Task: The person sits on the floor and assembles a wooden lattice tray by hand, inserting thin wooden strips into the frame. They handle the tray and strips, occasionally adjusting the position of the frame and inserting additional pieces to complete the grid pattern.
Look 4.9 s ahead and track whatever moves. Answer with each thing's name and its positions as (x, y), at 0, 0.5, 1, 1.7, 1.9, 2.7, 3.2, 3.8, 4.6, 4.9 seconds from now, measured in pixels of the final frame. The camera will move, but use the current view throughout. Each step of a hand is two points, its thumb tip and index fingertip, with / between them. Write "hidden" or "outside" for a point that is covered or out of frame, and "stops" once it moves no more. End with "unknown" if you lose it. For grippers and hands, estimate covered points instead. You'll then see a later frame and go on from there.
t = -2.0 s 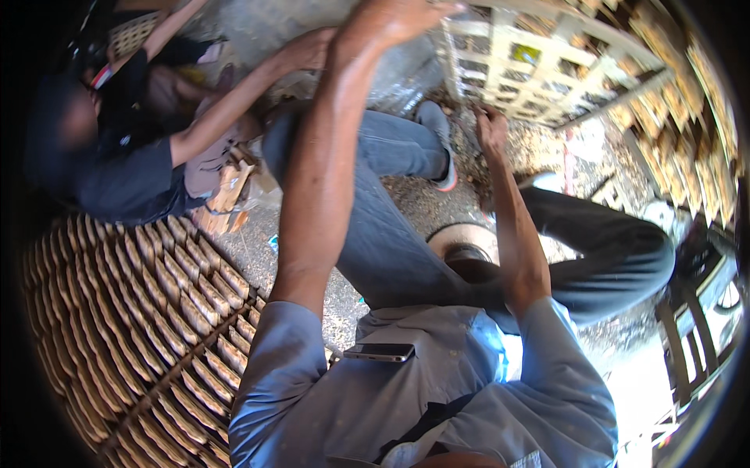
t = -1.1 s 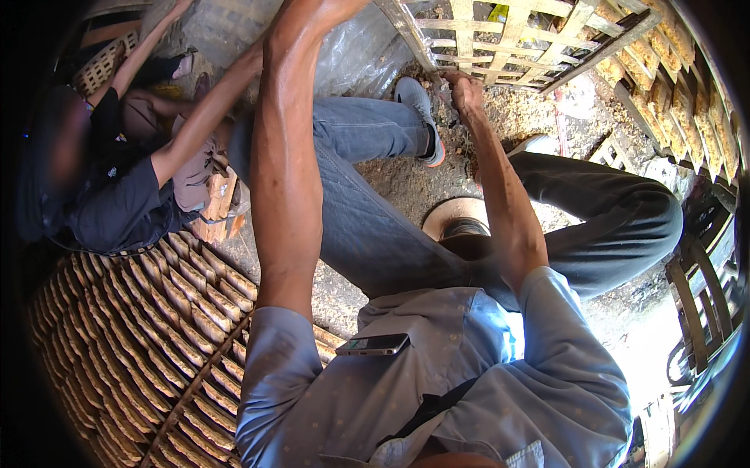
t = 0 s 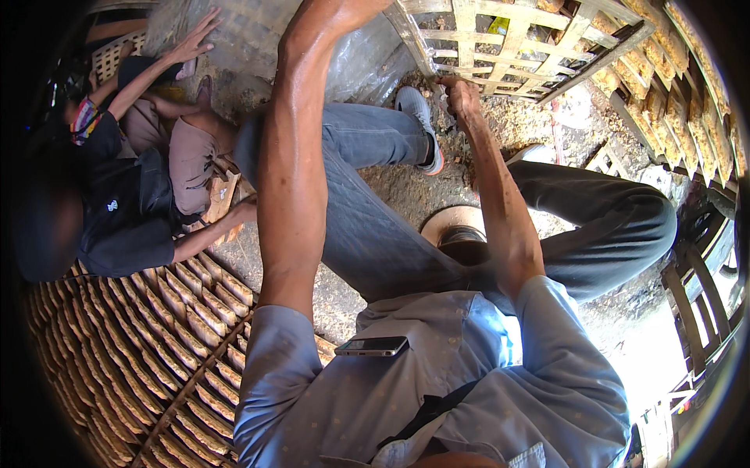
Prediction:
small metal scraping blade: (432, 78) (428, 74) (434, 74) hidden hidden hidden hidden hidden (428, 62) (430, 65)
right hand: (443, 79)/(436, 81) (441, 71)/(433, 74) (445, 76)/(435, 78) (442, 72)/(439, 77) (442, 77)/(439, 81) (447, 72)/(443, 80) (443, 68)/(433, 76) (454, 70)/(443, 77) (430, 62)/(432, 66) (439, 65)/(437, 68)

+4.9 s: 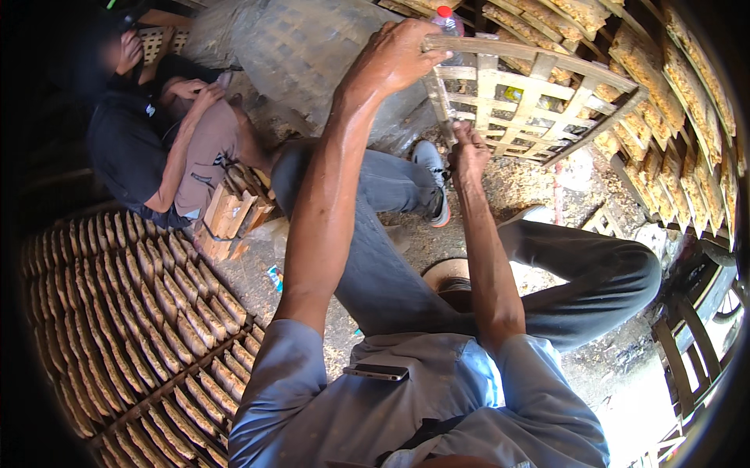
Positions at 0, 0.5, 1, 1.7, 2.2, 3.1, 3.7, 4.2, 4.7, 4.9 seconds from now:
small metal scraping blade: (451, 123) (451, 126) (450, 128) (450, 126) (448, 123) (446, 118) (439, 97) (436, 96) (507, 105) (532, 110)
left hand: (448, 57)/(432, 32) (450, 57)/(435, 32) (447, 56)/(433, 33) (447, 56)/(435, 30) (445, 57)/(433, 31) (443, 56)/(441, 34) (444, 59)/(441, 38) (442, 56)/(426, 29) (446, 56)/(434, 30) (463, 51)/(452, 25)
right hand: (460, 124)/(458, 127) (457, 137)/(453, 150) (457, 130)/(448, 133) (459, 128)/(452, 132) (462, 130)/(458, 135) (451, 119)/(445, 128) (449, 100)/(440, 116) (445, 103)/(437, 116) (493, 143)/(495, 152) (557, 145)/(557, 150)

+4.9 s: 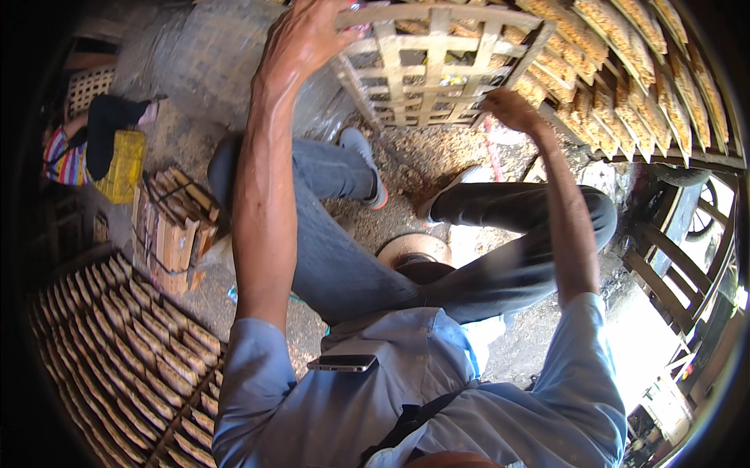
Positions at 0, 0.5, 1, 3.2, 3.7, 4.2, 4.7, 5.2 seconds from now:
woven bamboo lattice tray: (434, 70) (436, 73) (438, 70) (420, 97) (437, 67) (452, 110) (426, 117) (420, 119)
small metal scraping blade: (446, 73) (504, 77) (507, 65) (473, 119) (483, 100) (496, 76) (512, 45) hidden
left hand: (361, 28)/(348, 6) (383, 3)/outside (385, 1)/(368, 5) (392, 3)/(376, 8) (386, 20)/(370, 13) (444, 97)/(422, 102) (375, 85)/(362, 107) (400, 43)/(389, 41)
right hand: (478, 101)/(481, 107) (510, 88)/(512, 93) (512, 76)/(515, 82) (486, 121)/(490, 127) (527, 61)/(520, 57) (549, 63)/(542, 52) (517, 61)/(513, 51) (532, 72)/(516, 64)

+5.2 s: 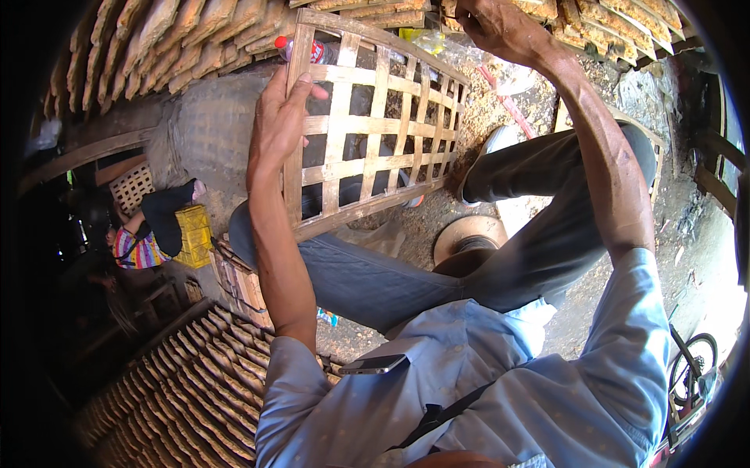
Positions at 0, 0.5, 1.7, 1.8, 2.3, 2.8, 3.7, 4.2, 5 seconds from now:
woven bamboo lattice tray: (375, 126) (374, 139) (373, 161) (369, 164) (373, 158) (371, 157) (367, 158) (353, 124) (388, 80)
left hand: (309, 76)/(310, 73) (300, 83)/(314, 83) (304, 67)/(301, 50) (300, 71)/(295, 55) (295, 67)/(297, 49) (302, 68)/(302, 50) (301, 63)/(291, 36) (276, 71)/(278, 50) (297, 76)/(292, 67)
right hand: (464, 13)/(448, 13) (470, 17)/(444, 12) (409, 75)/(418, 80) (406, 79)/(414, 82) (412, 78)/(419, 79) (425, 80)/(427, 82) (410, 64)/(422, 67) (319, 217)/(319, 136) outside

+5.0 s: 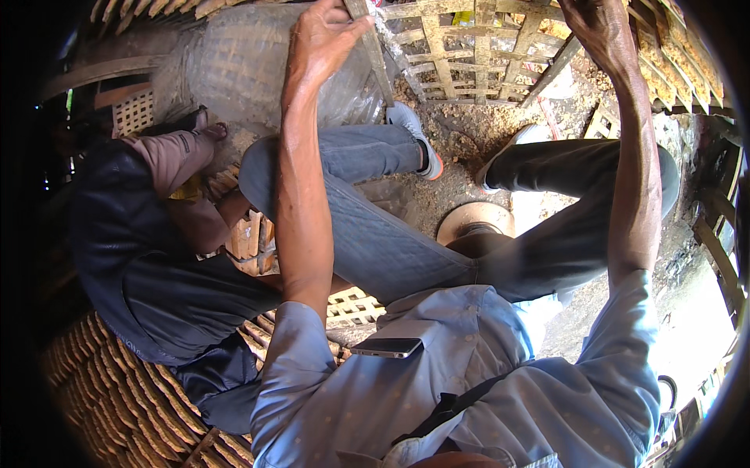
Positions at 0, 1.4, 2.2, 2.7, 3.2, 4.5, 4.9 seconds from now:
woven bamboo lattice tray: (478, 44) (490, 52) (501, 43) (486, 41) (490, 42) (489, 32) (488, 35)
small metal scraping blade: hidden hidden (416, 51) (430, 63) (441, 72) hidden (433, 70)
left hand: (379, 9)/outside (382, 16)/(372, 5) (397, 6)/outside (393, 9)/outside (391, 8)/outside (395, 7)/outside (391, 15)/outside
right hand: outside outside (428, 45)/(426, 42) (436, 63)/(442, 60) (451, 74)/(454, 73) (455, 82)/(455, 84) (438, 72)/(441, 71)

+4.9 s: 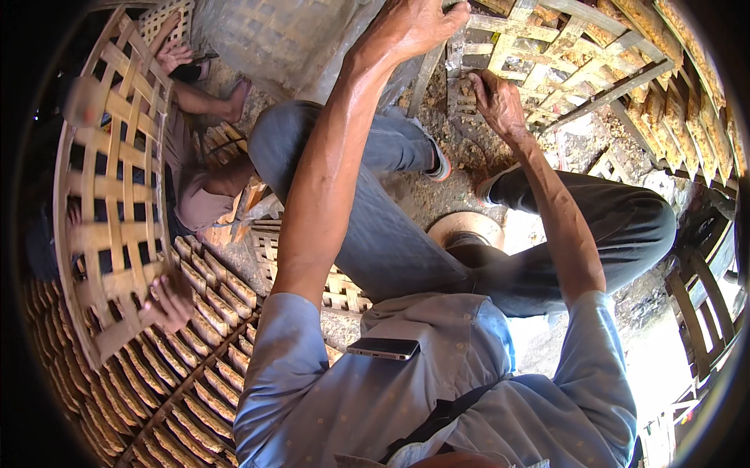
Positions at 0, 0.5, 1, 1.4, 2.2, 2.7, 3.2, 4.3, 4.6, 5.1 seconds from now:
woven bamboo lattice tray: (545, 61) (544, 59) (543, 56) (543, 55) (541, 55) (551, 52) (552, 52) stops
small metal scraping blade: (465, 74) hidden hidden hidden hidden hidden (465, 13) (469, 29) (478, 17) (481, 28)
left hand: (458, 9)/outside (462, 10)/outside (457, 9)/outside (466, 8)/outside (453, 17)/outside (447, 13)/outside (448, 13)/outside (442, 25)/(433, 5) (451, 19)/(440, 4) (479, 15)/(430, 10)
right hand: (472, 77)/(473, 77) (470, 88)/(477, 94) (462, 91)/(466, 99) (467, 103)/(468, 106) (463, 90)/(467, 100) (466, 64)/(475, 82) (476, 29)/(483, 47) (480, 32)/(488, 52) (481, 22)/(484, 36) (478, 39)/(477, 54)

